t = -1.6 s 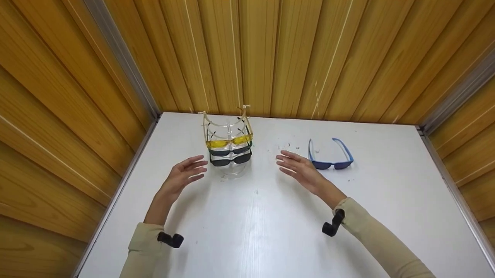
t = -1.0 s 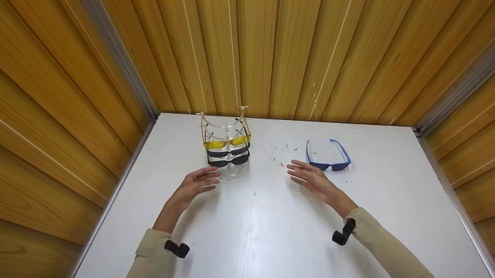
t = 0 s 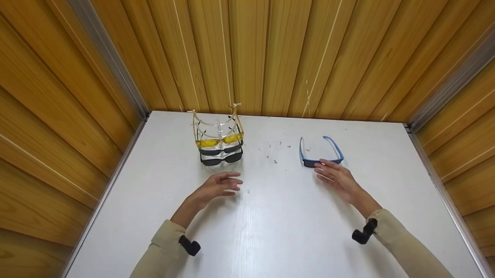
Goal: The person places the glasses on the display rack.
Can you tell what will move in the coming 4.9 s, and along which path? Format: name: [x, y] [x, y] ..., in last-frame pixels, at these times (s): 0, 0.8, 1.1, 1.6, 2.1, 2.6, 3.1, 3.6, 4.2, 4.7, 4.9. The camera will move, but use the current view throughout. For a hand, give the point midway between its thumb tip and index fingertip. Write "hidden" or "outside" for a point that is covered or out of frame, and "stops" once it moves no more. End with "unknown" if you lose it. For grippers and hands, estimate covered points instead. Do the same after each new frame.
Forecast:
blue-framed sunglasses: [321, 158] [321, 158] [321, 158] [321, 158] [321, 158] [322, 158] [323, 162] [318, 165] [309, 169] [299, 173] [294, 175]
left hand: [242, 183] [273, 176] [282, 171] [300, 164] [306, 161] [307, 162] [306, 161] [300, 160] [290, 164] [278, 168] [274, 170]
right hand: [325, 166] [351, 166] [355, 166] [355, 161] [353, 159] [349, 160] [347, 163] [342, 165] [336, 169] [325, 172] [320, 173]

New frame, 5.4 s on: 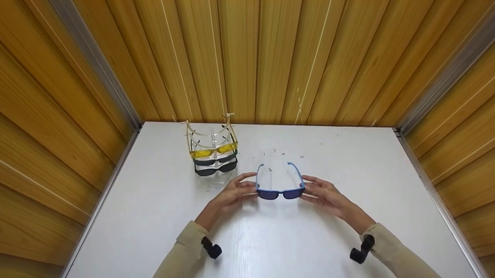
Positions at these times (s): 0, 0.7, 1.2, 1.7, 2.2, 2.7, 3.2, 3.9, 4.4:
blue-framed sunglasses: [280, 189] [269, 197] [267, 197] [265, 195] [261, 194] [262, 195] [261, 195] [259, 193] [256, 188]
left hand: [260, 184] [249, 191] [246, 192] [242, 190] [238, 190] [239, 191] [238, 192] [235, 188] [232, 183]
right hand: [307, 185] [296, 190] [295, 191] [294, 188] [290, 189] [292, 189] [290, 189] [290, 188] [287, 183]

